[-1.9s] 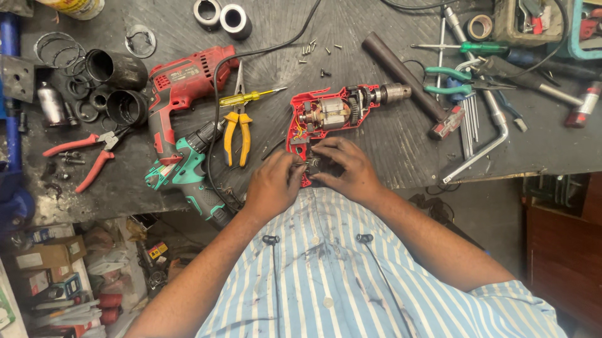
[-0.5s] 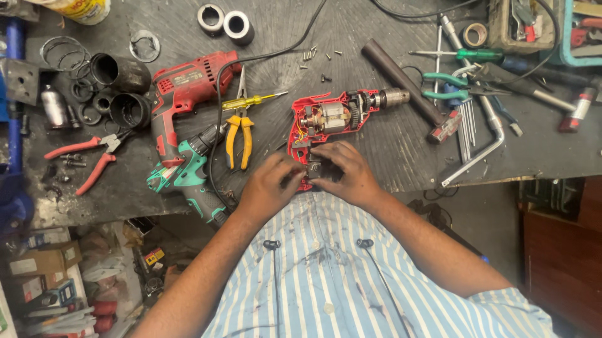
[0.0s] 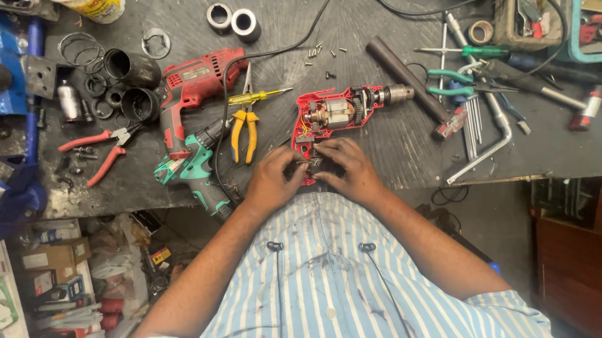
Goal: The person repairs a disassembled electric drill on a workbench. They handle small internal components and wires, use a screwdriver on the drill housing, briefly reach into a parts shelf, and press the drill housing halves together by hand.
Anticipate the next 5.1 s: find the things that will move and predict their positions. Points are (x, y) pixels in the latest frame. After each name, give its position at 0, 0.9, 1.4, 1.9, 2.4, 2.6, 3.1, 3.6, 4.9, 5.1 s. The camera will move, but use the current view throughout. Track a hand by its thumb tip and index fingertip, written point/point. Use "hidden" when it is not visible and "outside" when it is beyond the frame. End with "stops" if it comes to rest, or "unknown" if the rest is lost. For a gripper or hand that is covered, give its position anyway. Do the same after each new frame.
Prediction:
yellow tester screwdriver: (254, 97) (254, 97) (248, 105) (392, 148) (362, 155) (355, 156) (352, 156) (350, 156) (346, 162) (340, 162)
left hand: (305, 168)/(300, 162) (319, 182)/(316, 152) (323, 179)/(320, 157) (324, 178)/(322, 145) (318, 179)/(317, 142) (319, 177)/(318, 145) (319, 176)/(317, 151) (319, 177)/(315, 155) (314, 175)/(311, 155) (311, 176)/(307, 152)
right hand: (317, 179)/(317, 146) (324, 139)/(322, 126) (259, 109)/(247, 90) (395, 150)/(418, 124) (360, 160)/(379, 131) (352, 162)/(366, 133) (350, 162)/(360, 133) (349, 161)/(358, 132) (356, 169)/(364, 153) (347, 167)/(355, 151)

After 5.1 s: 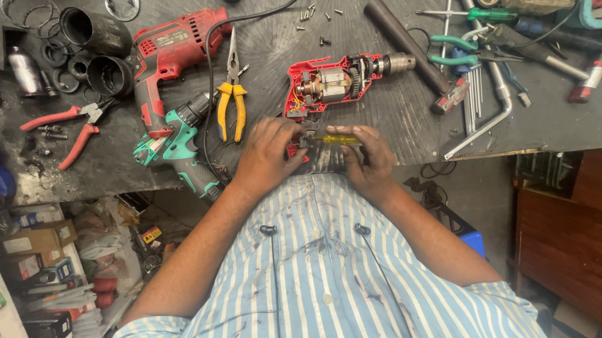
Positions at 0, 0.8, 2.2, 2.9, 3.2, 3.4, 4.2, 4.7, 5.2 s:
yellow tester screwdriver: (336, 139) (316, 140) (318, 139) (312, 137) (311, 139) (311, 138) hidden hidden hidden
right hand: (342, 144)/(352, 127) (307, 141)/(318, 132) (323, 149)/(332, 140) (316, 147)/(322, 134) (308, 144)/(315, 135) (311, 147)/(319, 136) (314, 153)/(308, 147) (301, 150)/(306, 143) (299, 147)/(306, 139)

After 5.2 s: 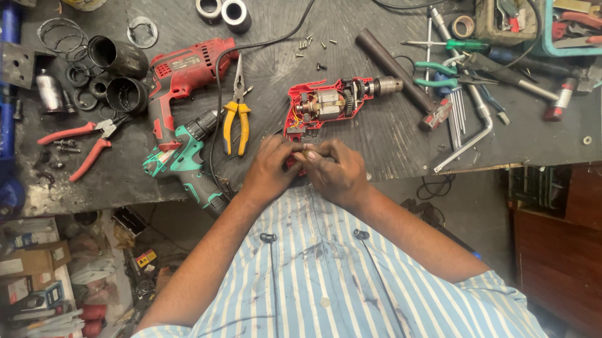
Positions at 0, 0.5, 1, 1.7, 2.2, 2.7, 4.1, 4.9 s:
yellow tester screwdriver: hidden (365, 127) (356, 142) (335, 159) (314, 163) (395, 139) (364, 133) (364, 133)
left hand: (301, 164)/(301, 147) (300, 164)/(295, 147) (296, 164)/(289, 157) (300, 175)/(298, 173) (281, 169)/(284, 165) (297, 156)/(293, 143) (298, 158)/(296, 148) (303, 165)/(296, 159)
right hand: (298, 160)/(305, 150) (363, 136)/(368, 115) (351, 147)/(361, 129) (346, 156)/(363, 141) (328, 164)/(344, 158) (387, 145)/(413, 121) (309, 166)/(312, 146) (313, 165)/(316, 154)

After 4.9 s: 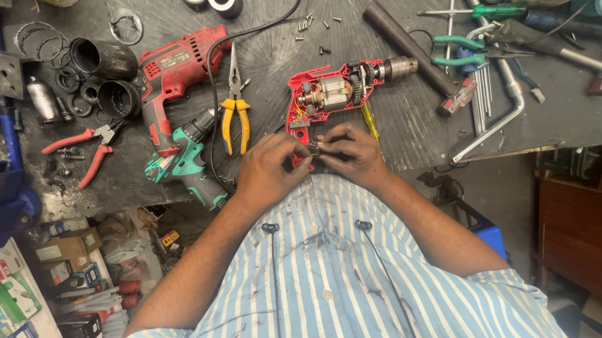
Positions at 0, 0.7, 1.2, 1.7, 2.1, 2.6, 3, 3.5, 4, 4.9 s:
yellow tester screwdriver: (372, 125) (372, 125) (372, 125) (372, 125) (372, 125) (372, 125) (417, 143) (266, 130) (295, 131) (313, 135)
black and grey trigger switch: (315, 148) (316, 148) (315, 147) (320, 148) (320, 148) (327, 152) (332, 155) (316, 149) stops
left hand: (308, 161)/(301, 156) (307, 163)/(301, 157) (310, 161)/(304, 151) (348, 304)/(366, 303) (326, 304)/(343, 292) (372, 126)/(373, 120) (385, 126)/(392, 120) (273, 133)/(266, 118) (300, 143)/(284, 102) (308, 141)/(308, 110)
right hand: (321, 157)/(323, 146) (321, 159)/(322, 150) (325, 166)/(322, 154) (326, 158)/(327, 146) (315, 161)/(326, 138) (314, 164)/(320, 124) (311, 165)/(320, 129) (313, 166)/(319, 141) stops

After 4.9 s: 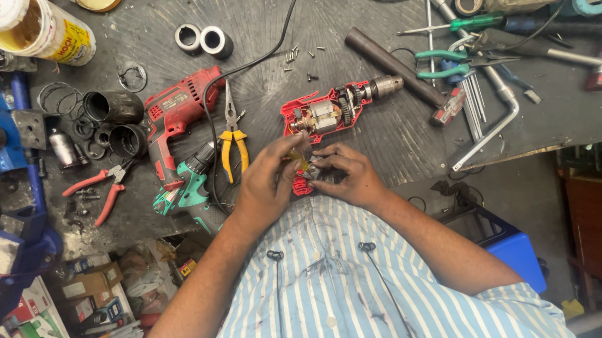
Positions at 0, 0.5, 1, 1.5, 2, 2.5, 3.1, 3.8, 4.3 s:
yellow tester screwdriver: (299, 160) (291, 161) (284, 169) (282, 180) (290, 182) (293, 180) (302, 185) (298, 187) (270, 145)
left hand: (303, 164)/(299, 135) (318, 165)/(306, 132) (296, 168)/(290, 157) (302, 178)/(298, 168) (305, 178)/(296, 172) (307, 182)/(299, 173) (309, 191)/(304, 175) (308, 193)/(311, 180) (284, 157)/(275, 126)
right hand: (312, 185)/(316, 164) (315, 186)/(318, 164) (318, 180)/(316, 157) (321, 173)/(317, 156) (320, 173)/(318, 157) (320, 174)/(317, 157) (319, 177)/(317, 159) (319, 190)/(313, 161) (314, 184)/(310, 159)

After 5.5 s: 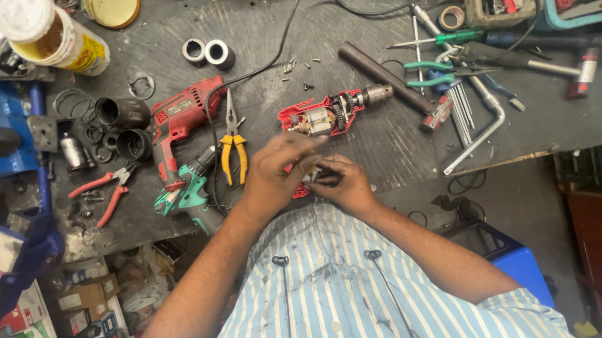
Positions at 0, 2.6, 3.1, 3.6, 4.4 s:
yellow tester screwdriver: (303, 169) hidden outside (287, 168) (296, 163)
left hand: (314, 160)/(320, 139) outside (164, 303)/(72, 303) (297, 174)/(280, 153) (305, 171)/(293, 146)

